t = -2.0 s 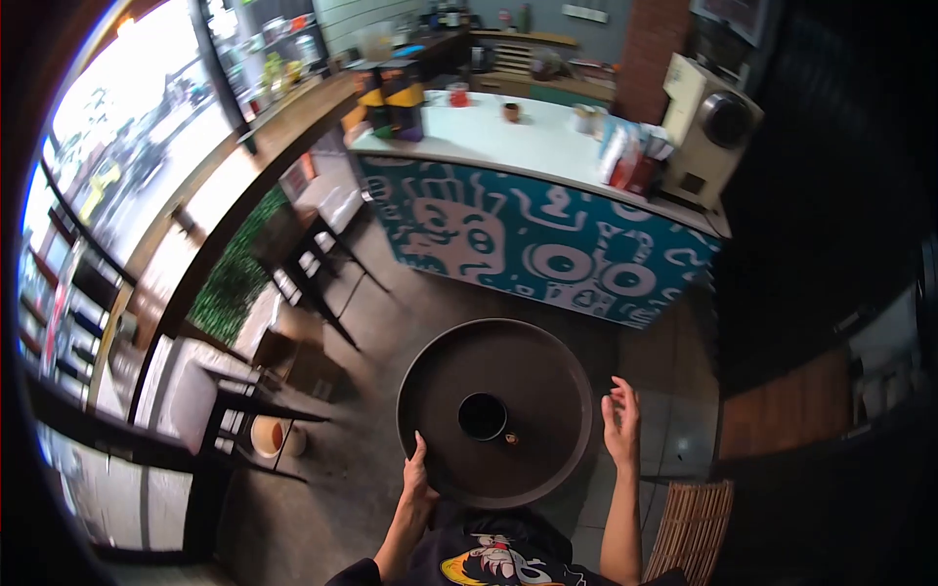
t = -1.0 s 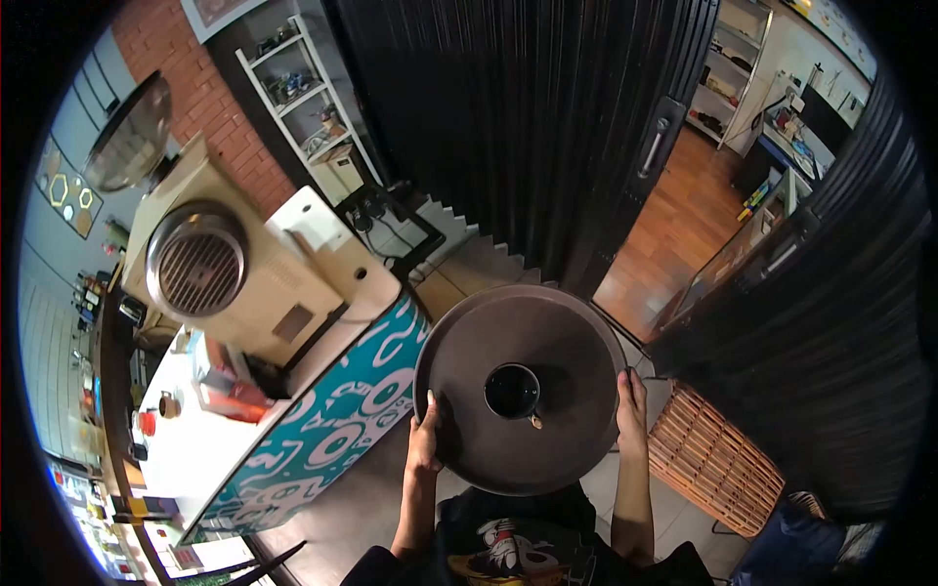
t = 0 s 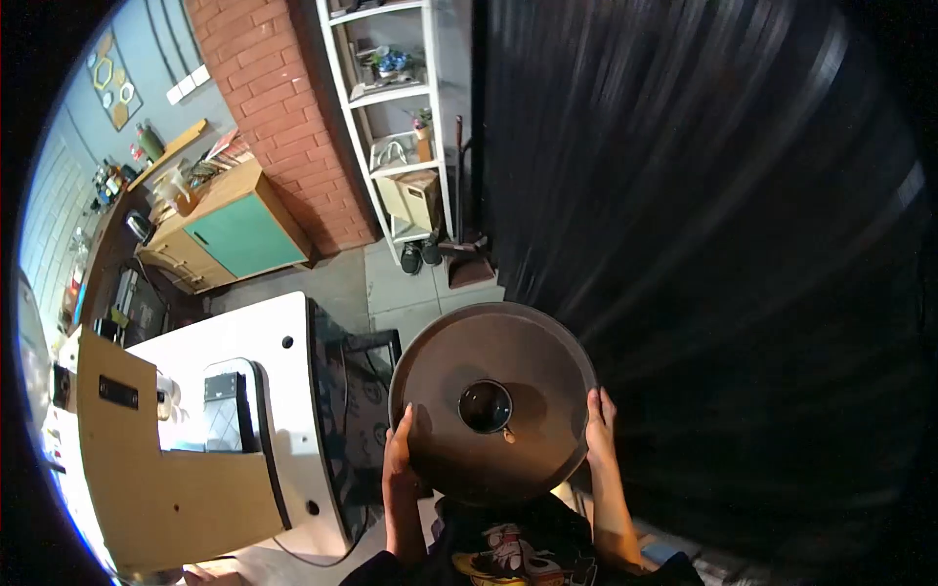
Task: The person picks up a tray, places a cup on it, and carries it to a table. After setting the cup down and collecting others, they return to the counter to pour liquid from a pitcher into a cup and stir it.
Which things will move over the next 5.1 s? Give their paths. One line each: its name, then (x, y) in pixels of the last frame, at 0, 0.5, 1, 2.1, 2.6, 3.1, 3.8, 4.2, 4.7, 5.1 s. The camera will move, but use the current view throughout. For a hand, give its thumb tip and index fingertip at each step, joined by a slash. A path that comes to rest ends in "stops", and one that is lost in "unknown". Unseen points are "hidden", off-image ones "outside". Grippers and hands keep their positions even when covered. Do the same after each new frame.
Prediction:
round dark brown tray: (492, 403) (447, 271) (382, 191) (208, 223) (209, 210) (218, 195) (215, 189) (214, 193) (214, 193) hidden
black cup with gold handle: (485, 406) (439, 264) (372, 178) (197, 215) (200, 204) (210, 189) (207, 183) (179, 199) (131, 284) (136, 332)
left hand: (409, 401)/(415, 403) (376, 303)/(383, 306) (331, 228)/(342, 235) (199, 266)/(206, 265) (195, 242)/(203, 245) (203, 222)/(212, 224) (207, 222)/(212, 232) (189, 265)/(196, 267) (160, 303)/(164, 307) (162, 333)/(164, 344)
right hand: (593, 387)/(598, 385) (532, 246)/(539, 255) (443, 163)/(451, 170) (237, 191)/(244, 194) (238, 184)/(247, 185) (248, 173)/(250, 171) (225, 192)/(226, 196) (199, 210)/(201, 214) (152, 290)/(159, 291) (155, 336)/(164, 334)

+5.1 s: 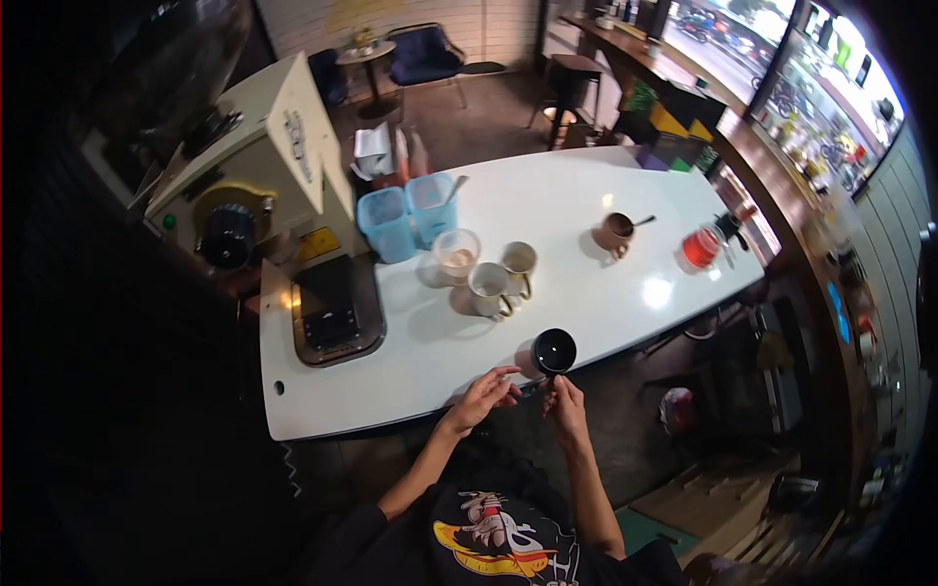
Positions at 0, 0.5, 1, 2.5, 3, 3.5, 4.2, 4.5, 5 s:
black cup with gold handle: (553, 352) (561, 306) (553, 271) (516, 231) stops
brown ceramic cup: (616, 231) (616, 231) (616, 231) (616, 231) (616, 231) (616, 231) (615, 235) (617, 233) (636, 238)
metal spoon: (640, 223) (640, 223) (640, 223) (640, 223) (640, 223) (640, 223) (642, 234) (644, 231) (661, 239)
left hand: (507, 379)/(517, 368) (532, 347)/(538, 332) (568, 291)/(570, 287) (561, 258)/(543, 253) (563, 266)/(540, 259) (612, 269)/(608, 264) (619, 247)/(613, 253) (621, 244)/(621, 259) (636, 245)/(632, 260)
right hand: (558, 373)/(544, 384) (568, 325)/(554, 336) (575, 285)/(574, 284) (627, 271)/(622, 272) (622, 261)/(621, 251) (623, 274)/(625, 261) (733, 265)/(735, 262) (733, 252)/(732, 247) (722, 244)/(717, 253)

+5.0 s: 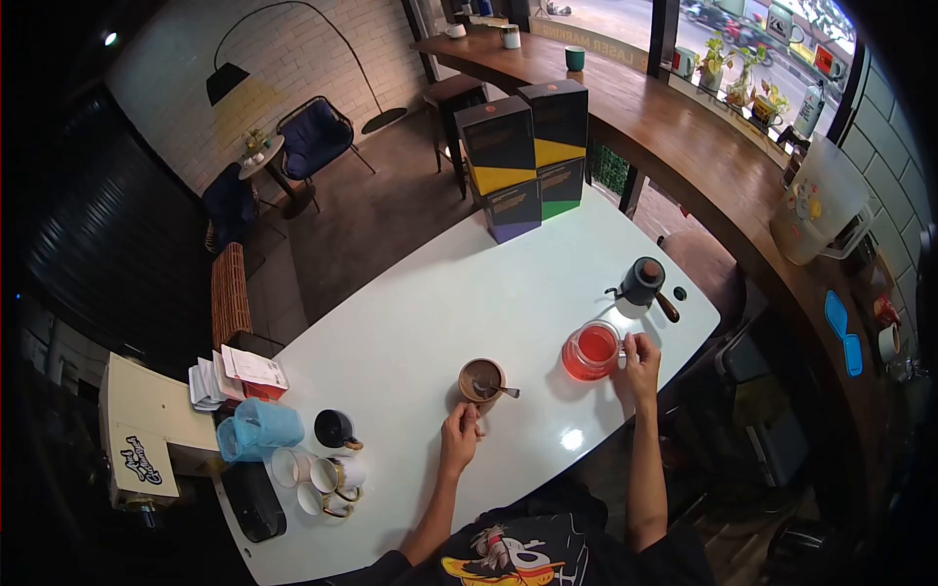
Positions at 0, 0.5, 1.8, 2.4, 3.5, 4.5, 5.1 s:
brown ceramic cup: (481, 382) (516, 374) (524, 367) stops
glass pitcher of red drink: (591, 350) (589, 352) (573, 355) (576, 351) (579, 341) (579, 349) (573, 357)
metal spoon: (501, 390) (529, 388) stops
left hand: (472, 402)/(476, 416) (501, 392)/(501, 405) (507, 384)/(510, 389) stops
right hand: (627, 332)/(624, 344) (622, 331)/(613, 356) (593, 318)/(607, 337) (587, 312)/(603, 326) (591, 298)/(609, 314) (587, 308)/(604, 323) (582, 317)/(602, 336)

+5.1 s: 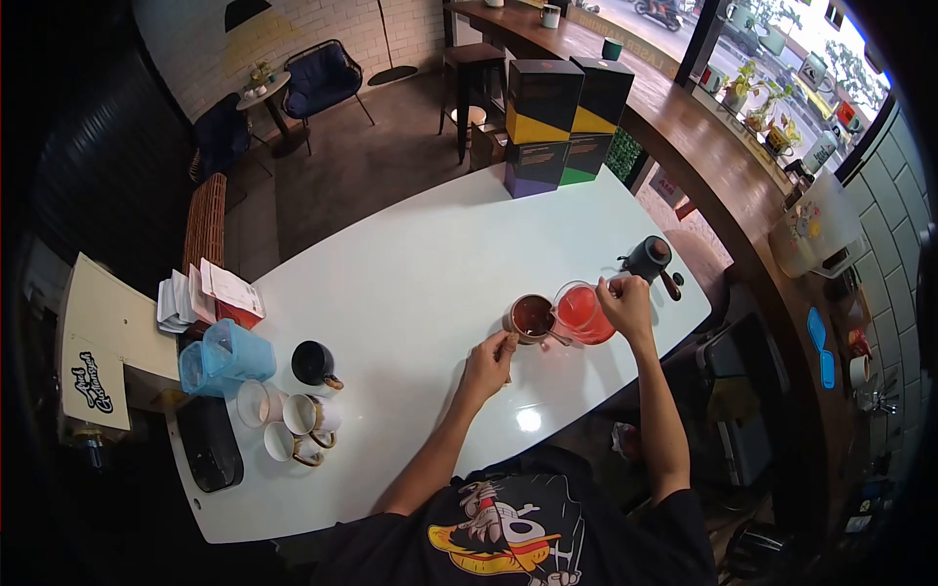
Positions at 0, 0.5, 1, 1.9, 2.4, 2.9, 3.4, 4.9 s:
metal spoon: (554, 335) (553, 337) (555, 336) (550, 335) (540, 328) (542, 319) (541, 321) (536, 324)
left hand: (517, 332)/(513, 341) (517, 333)/(513, 343) (516, 334)/(511, 347) (521, 355)/(515, 366) stops
right hand: (601, 275)/(617, 296) (601, 284)/(608, 302) (613, 289)/(616, 315) (566, 339)/(570, 342) (554, 320)/(550, 325) (552, 313)/(551, 318) (553, 310)/(550, 316) (545, 313)/(548, 322)

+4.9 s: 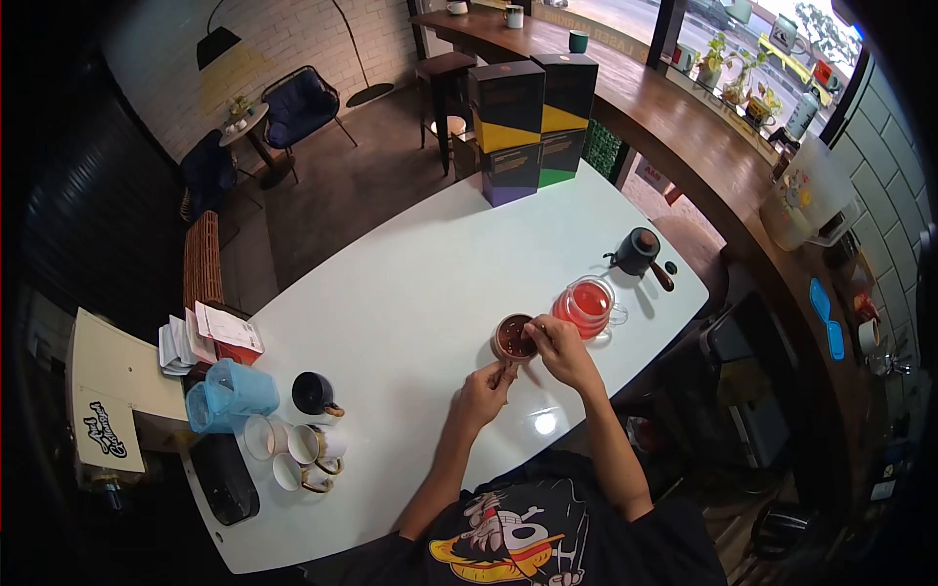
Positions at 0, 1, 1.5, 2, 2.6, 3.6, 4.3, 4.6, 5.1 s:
metal spoon: (523, 334) (526, 335) (528, 333) (526, 335) (525, 335) (611, 301) (595, 301) (590, 315) hidden
left hand: (513, 365)/(508, 376) (514, 366)/(511, 376) (518, 364)/(513, 377) (515, 363)/(512, 375) (515, 366)/(511, 376) (516, 357)/(512, 370) (510, 355)/(504, 368) (497, 358)/(495, 361) (397, 450)/(411, 432)
right hand: (531, 322)/(536, 330) (536, 327)/(540, 334) (540, 327)/(539, 328) (537, 331)/(537, 333) (533, 332)/(531, 333) (644, 306)/(630, 307) (605, 303)/(601, 309) (608, 303)/(601, 309) (523, 343)/(518, 353)

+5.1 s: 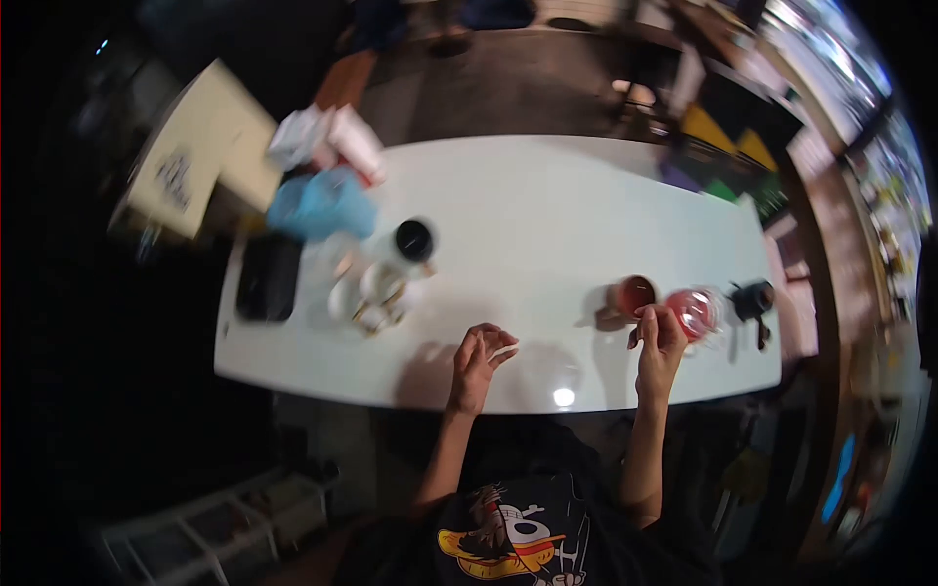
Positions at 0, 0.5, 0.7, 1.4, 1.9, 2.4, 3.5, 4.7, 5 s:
round dark brown tray: hidden outside outside outside (471, 493) (519, 414) (512, 407) (314, 446) (231, 437)
brown ceramic cup: (633, 296) (633, 296) (633, 296) (633, 296) (633, 296) (633, 296) (635, 322) (270, 455) (228, 428)
left hand: (478, 333)/(497, 325) (383, 577)/(384, 566) outside outside (433, 549)/(441, 527) (448, 481)/(466, 452) (441, 472)/(455, 445) (292, 513)/(292, 493) (251, 498)/(247, 480)
right hand: (650, 305)/(638, 312) (393, 531)/(400, 536) (416, 574)/(422, 576) outside (551, 455)/(534, 447) (639, 359)/(638, 347) (630, 349)/(645, 291) (282, 472)/(249, 435) (206, 386)/(198, 367)

